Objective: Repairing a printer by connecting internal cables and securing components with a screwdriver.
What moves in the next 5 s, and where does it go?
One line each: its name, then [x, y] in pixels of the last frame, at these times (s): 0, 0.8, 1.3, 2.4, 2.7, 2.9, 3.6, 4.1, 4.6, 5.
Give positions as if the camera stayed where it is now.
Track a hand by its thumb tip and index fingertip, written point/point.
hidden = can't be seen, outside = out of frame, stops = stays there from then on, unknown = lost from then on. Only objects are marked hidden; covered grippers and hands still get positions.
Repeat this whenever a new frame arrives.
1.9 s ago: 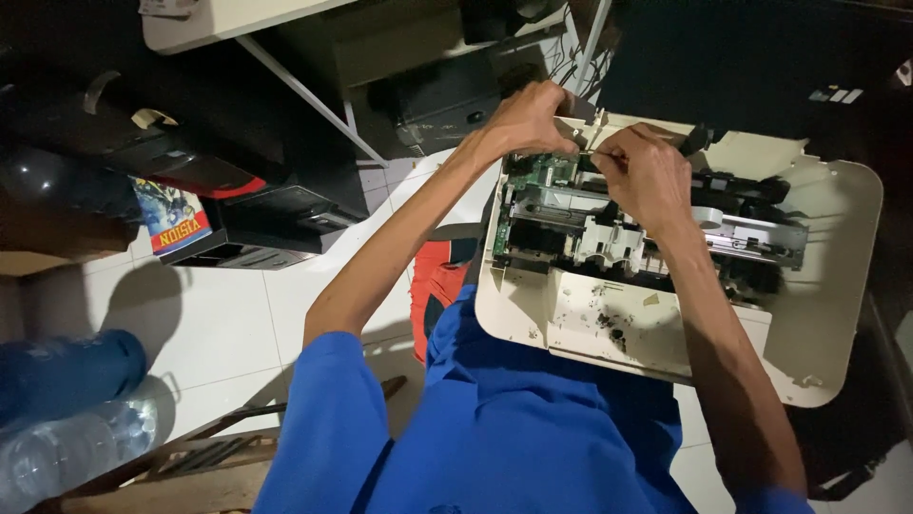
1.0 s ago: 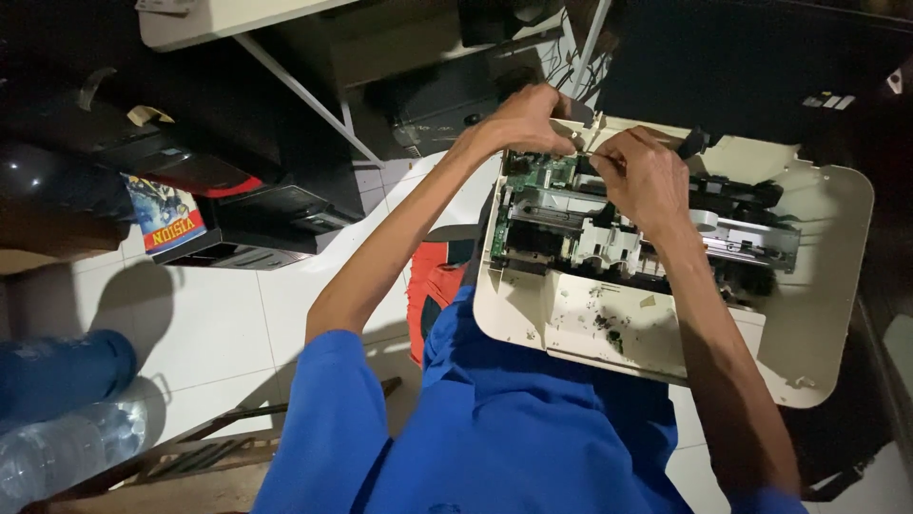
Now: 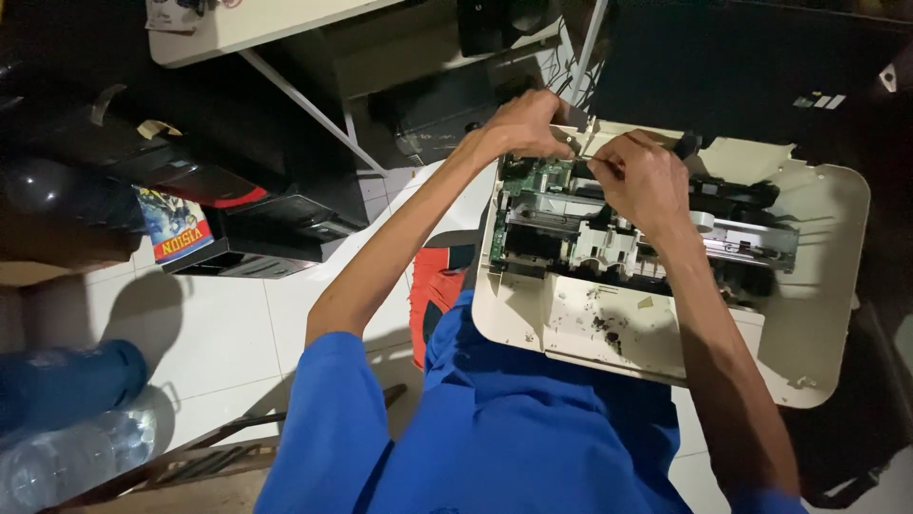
open beige printer: [669, 266] [669, 265] [668, 264] [675, 263] [669, 261] [669, 261] [658, 256] [642, 252] [634, 256] [652, 261]
left hand: [571, 158]/[559, 138] [559, 160]/[562, 137] [564, 157]/[559, 137] [517, 130]/[529, 108] [515, 171]/[519, 125] [514, 169]/[520, 126] [521, 146]/[531, 117] [587, 267]/[599, 212] [589, 263]/[596, 210] [496, 175]/[489, 145]
right hand: [600, 162]/[602, 163] [590, 164]/[592, 167] [590, 172]/[572, 160] [573, 179]/[566, 169] [541, 201]/[535, 189] [520, 208]/[513, 191] [722, 213]/[727, 204] [809, 252]/[820, 253] [840, 264]/[847, 257] [829, 277]/[853, 274]

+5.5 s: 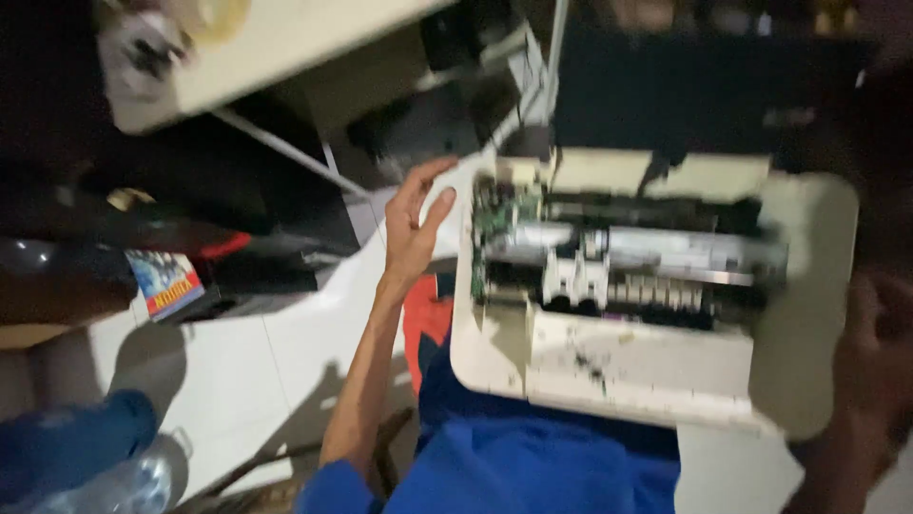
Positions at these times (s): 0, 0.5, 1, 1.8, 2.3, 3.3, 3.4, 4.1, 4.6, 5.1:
open beige printer: [649, 293] [653, 272] stops
red-handled bit screwdriver: hidden outside outside outside outside outside outside [494, 104] [605, 156] [577, 160]
small white plastic part: hidden hidden outside outside outside outside hidden hidden hidden [567, 177]
left hand: [452, 189]/[452, 161] [420, 17]/[425, 2] outside outside outside outside outside [493, 114]/[489, 101] [577, 157]/[582, 112] [567, 182]/[579, 172]
right hand: [852, 286]/[856, 275] [785, 82]/[766, 70] outside outside outside outside outside [521, 115]/[515, 105] [598, 170]/[608, 158] [574, 182]/[585, 171]

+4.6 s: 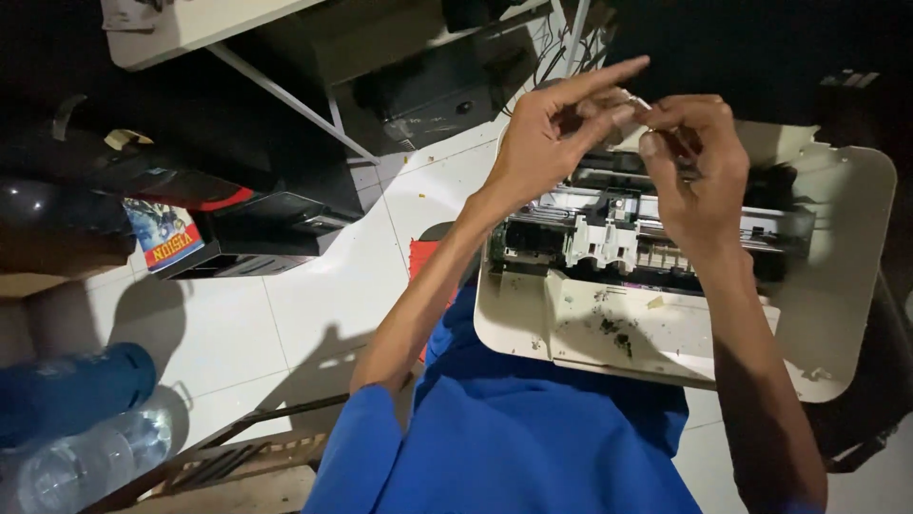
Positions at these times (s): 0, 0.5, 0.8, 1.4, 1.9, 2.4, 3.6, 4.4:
open beige printer: [673, 260] [673, 260] [673, 260] [673, 260] [673, 260] [673, 260] [689, 260] [696, 259]
red-handled bit screwdriver: [659, 120] [624, 124] [629, 130] [655, 158] [725, 167] [780, 196] hidden hidden
small white plastic part: hidden [614, 142] [612, 139] [615, 140] [679, 143] [756, 188] hidden hidden
left hand: [627, 119]/[638, 69] [611, 147]/[623, 137] [600, 138]/[605, 128] [607, 142]/[609, 133] [664, 150]/[671, 135] [751, 190]/[753, 185] [522, 198]/[532, 198] [516, 207]/[529, 200]
right hand: [645, 135]/[657, 124] [616, 149]/[630, 136] [622, 153]/[627, 146] [646, 166]/[650, 152] [709, 167]/[709, 151] [783, 218]/[796, 196] [577, 217]/[571, 207] [576, 216]/[573, 213]

